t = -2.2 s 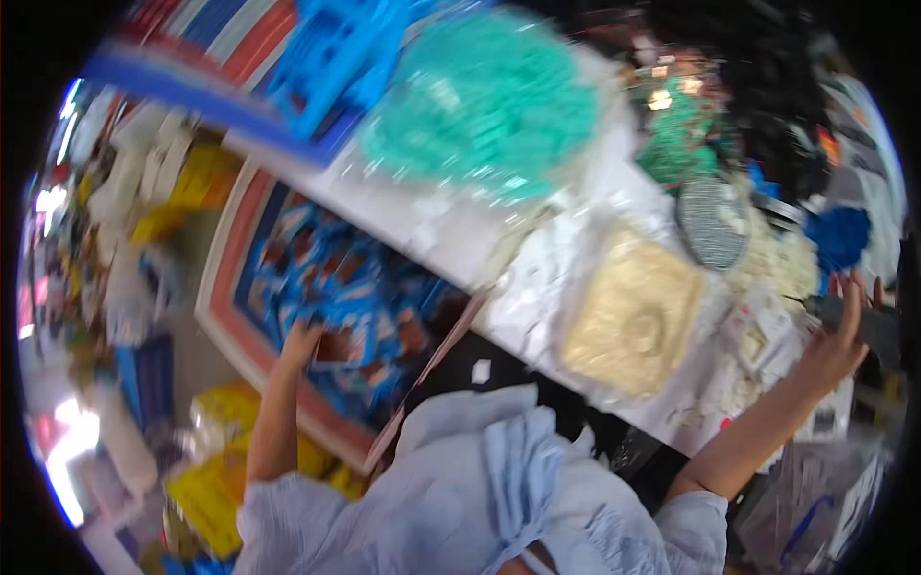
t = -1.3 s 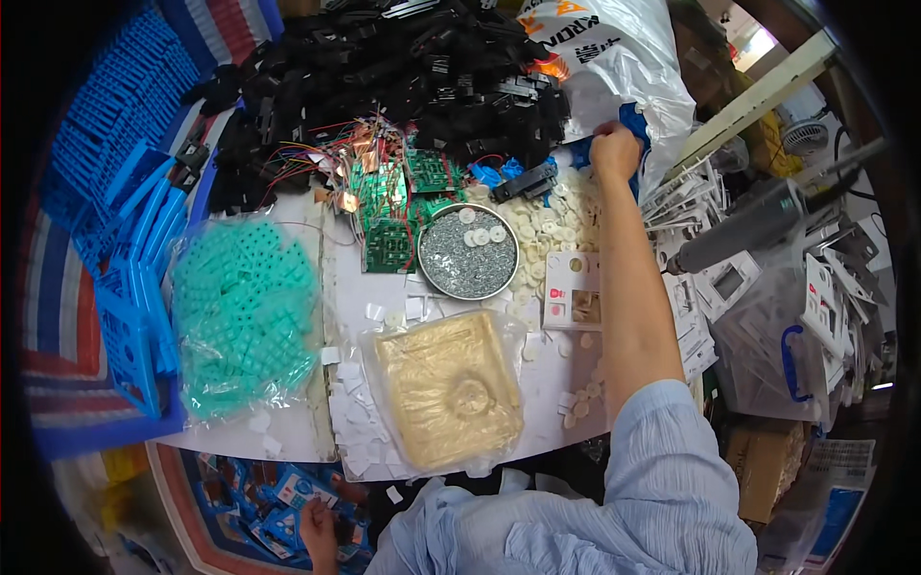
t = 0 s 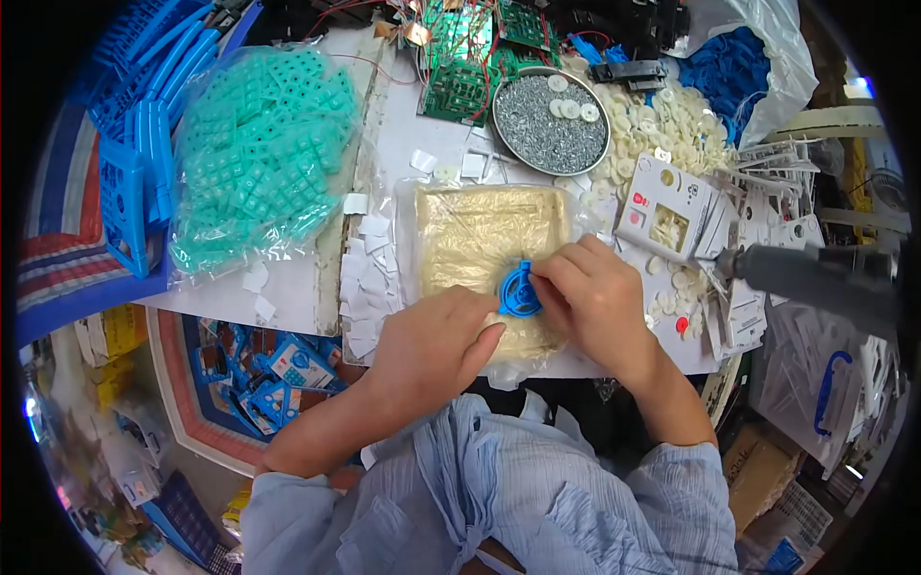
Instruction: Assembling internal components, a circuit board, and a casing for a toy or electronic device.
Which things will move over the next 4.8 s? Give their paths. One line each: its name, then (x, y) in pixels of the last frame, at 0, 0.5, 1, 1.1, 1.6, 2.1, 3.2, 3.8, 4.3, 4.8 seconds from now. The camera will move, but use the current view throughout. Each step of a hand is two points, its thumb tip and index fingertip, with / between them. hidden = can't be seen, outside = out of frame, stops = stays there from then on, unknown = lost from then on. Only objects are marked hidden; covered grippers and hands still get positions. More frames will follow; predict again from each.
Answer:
blue plastic casing panel: (124, 206) (124, 206) (124, 206) (124, 206) (139, 189) (359, 277) (407, 301) (393, 225) (423, 250) (422, 270)
white printed faceplate: (663, 210) (663, 210) (663, 210) (663, 210) (663, 210) (677, 217) (492, 337) (408, 265) (398, 302) (391, 325)
left hand: (489, 331)/(492, 308) (497, 368)/(506, 318) (502, 366)/(521, 315) (482, 358)/(502, 311) (161, 200)/(135, 186) (284, 311)/(311, 267) (397, 285)/(419, 235) (384, 274)/(331, 222) (359, 311)/(332, 251) (362, 343)/(337, 264)
right hand: (537, 282)/(547, 277) (543, 294)/(540, 280) (631, 271)/(634, 263) (636, 273)/(639, 264) (633, 283)/(637, 262) (689, 275)/(696, 256) (533, 312)/(487, 205) (448, 292)/(472, 140) (465, 336)/(475, 195) (452, 355)/(468, 215)

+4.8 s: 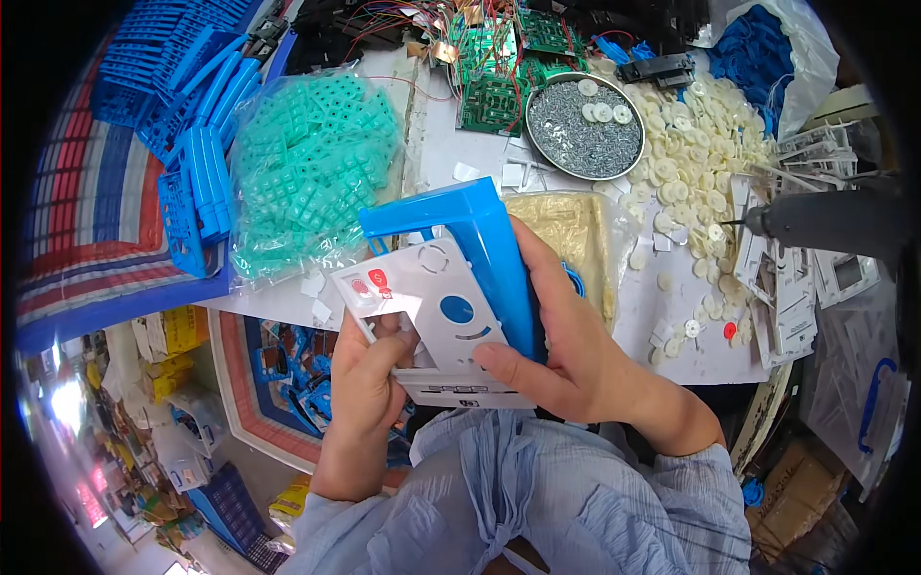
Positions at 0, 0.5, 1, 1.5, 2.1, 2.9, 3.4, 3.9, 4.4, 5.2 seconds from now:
blue plastic casing panel: (460, 273) (455, 274) (447, 280) (435, 301) (440, 299) (432, 305) (417, 302) (408, 285) (411, 290) (467, 294)
white printed faceplate: (429, 325) (419, 321) (425, 326) (423, 348) (419, 347) (423, 346) (414, 326) (396, 307) (407, 318) (455, 318)
left hand: (406, 342)/(385, 269) (394, 332)/(382, 279) (372, 343)/(339, 271) (338, 365)/(356, 312) (360, 365)/(335, 315) (353, 345)/(334, 307) (333, 322)/(354, 291) (340, 324)/(334, 294) (351, 334)/(349, 292) (370, 322)/(413, 322)
right hand: (484, 354)/(498, 220) (478, 352)/(490, 223) (485, 349)/(487, 230) (484, 357)/(475, 243) (473, 357)/(473, 246) (471, 349)/(455, 257) (480, 380)/(462, 262) (488, 385)/(470, 254) (500, 364)/(485, 289) (528, 256)/(521, 213)

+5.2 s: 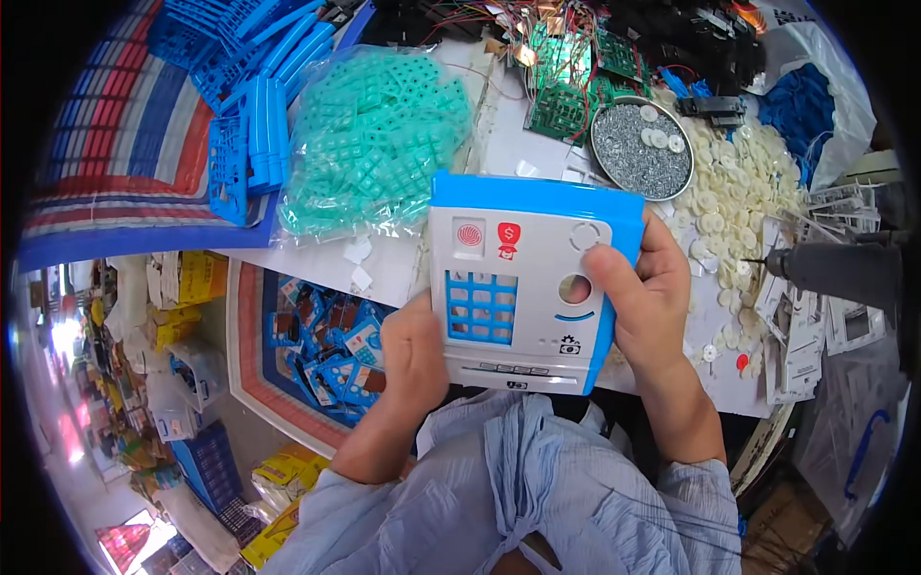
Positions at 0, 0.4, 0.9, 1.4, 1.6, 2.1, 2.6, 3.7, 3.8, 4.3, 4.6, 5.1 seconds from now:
blue plastic casing panel: (532, 277) (553, 262) (549, 316) (591, 324) (572, 308) (577, 297) (579, 283) (580, 276) stops
white printed faceplate: (520, 298) (532, 287) (545, 255) (592, 275) (575, 258) (583, 250) (585, 236) stops
small white plastic gear: hidden hidden hidden hidden hidden hidden hidden (639, 282) (626, 293) (609, 312) (604, 301) (604, 292)
left hand: (426, 291)/(463, 300) (424, 283)/(449, 279) (475, 288)/(455, 207) (530, 343)/(507, 260) (517, 318)/(505, 248) (517, 309)/(526, 245) (520, 289)/(537, 247) (579, 328)/(586, 315) (586, 325)/(590, 319) (592, 330)/(593, 313) (556, 322)/(586, 300) (556, 328)/(595, 303)
right hand: (594, 252)/(589, 215) (628, 292)/(644, 229) (626, 346)/(626, 275) (630, 325)/(641, 279) (607, 308)/(639, 239) (601, 311)/(637, 249) (606, 306)/(640, 235) (650, 301)/(649, 285) (640, 313)/(637, 298) (609, 325)/(617, 320) (610, 308)/(627, 315) (608, 305)/(626, 314)

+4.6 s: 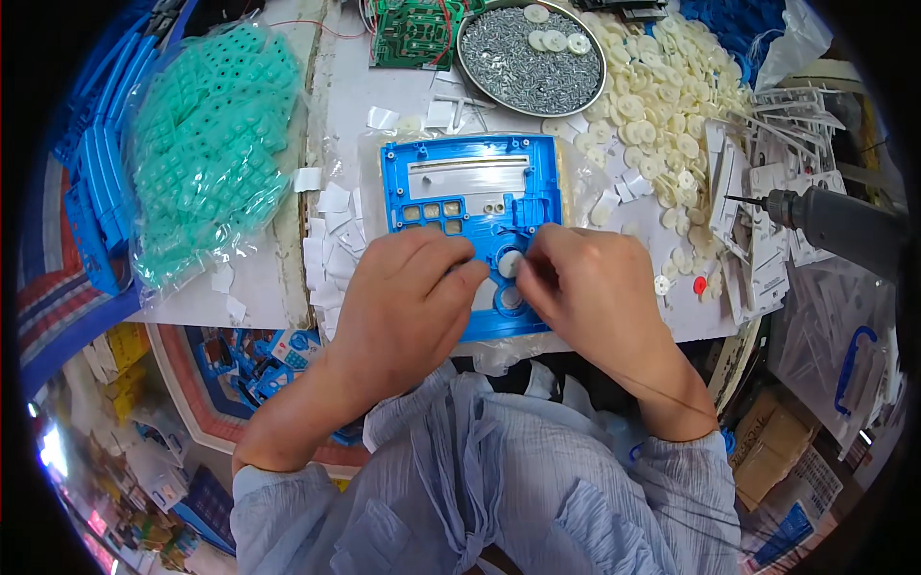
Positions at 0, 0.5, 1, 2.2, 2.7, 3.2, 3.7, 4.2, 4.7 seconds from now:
grey electric screwdriver: (842, 230) (842, 230) (842, 230) (842, 230) (826, 193) (827, 200) (797, 345) (749, 379) (700, 352)
left hand: (459, 298)/(489, 266) (462, 304)/(503, 263) (468, 313)/(498, 277) (475, 313)/(506, 260) (478, 304)/(514, 259) (525, 53)/(518, 53) (528, 292)/(530, 281) (523, 304)/(519, 278) (497, 291)/(492, 281)
right hand: (525, 264)/(549, 268) (521, 260)/(547, 266) (530, 263)/(553, 263) (739, 273)/(746, 272) (853, 191)/(842, 132) (839, 202)/(809, 99) (766, 431)/(795, 313) (685, 455)/(730, 344) (539, 354)/(583, 289)

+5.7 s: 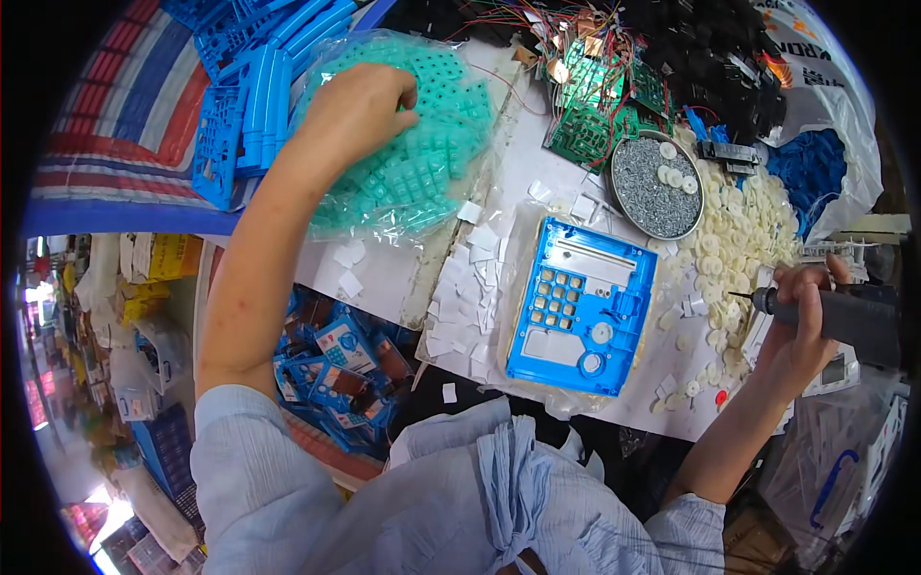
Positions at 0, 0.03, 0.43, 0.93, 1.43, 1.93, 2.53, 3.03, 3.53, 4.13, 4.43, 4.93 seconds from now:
green rubber keypad: (417, 103) (417, 103) (376, 39) (550, 358) (546, 372) (562, 330) (558, 299) (543, 298) (560, 294) stops
left hand: (406, 113)/(398, 102) (404, 116)/(394, 106) (342, 48)/(331, 46) (498, 355)/(496, 357) (509, 360)/(507, 353) (497, 336)/(508, 321) (505, 339)/(529, 325) (506, 340)/(518, 325) (493, 374)/(540, 325) (491, 378)/(540, 308) (494, 396)/(564, 317) (466, 335)/(482, 263)
right hand: (809, 284)/(825, 248) (810, 287)/(826, 251) (853, 386)/(878, 381) (556, 374)/(582, 312) (563, 382)/(576, 358) (570, 331)/(571, 309) (575, 302)/(584, 255) (545, 391)/(554, 297) (551, 416)/(560, 321) (589, 422)/(605, 342) (601, 429)/(621, 369) (596, 436)/(612, 390)

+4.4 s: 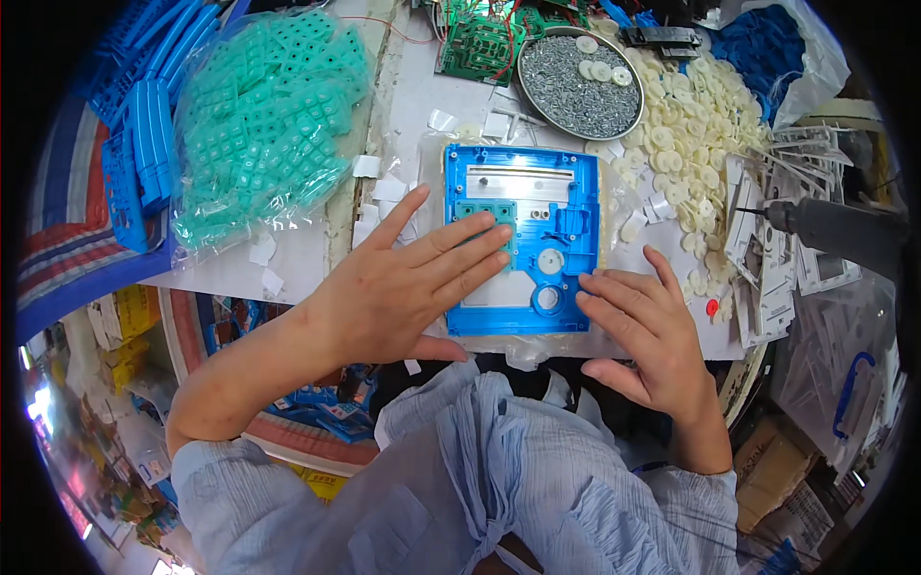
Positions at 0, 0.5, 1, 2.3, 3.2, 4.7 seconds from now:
left hand: (450, 359)/(502, 254) (391, 303)/(379, 219) (390, 312)/(391, 294) (403, 274)/(406, 270) (399, 268)/(401, 266) (461, 33)/(436, 18)
right hand: (578, 373)/(583, 300) (573, 382)/(578, 327) (543, 359)/(537, 326) (572, 401)/(574, 379) (559, 421)/(563, 402) (573, 127)/(548, 90)

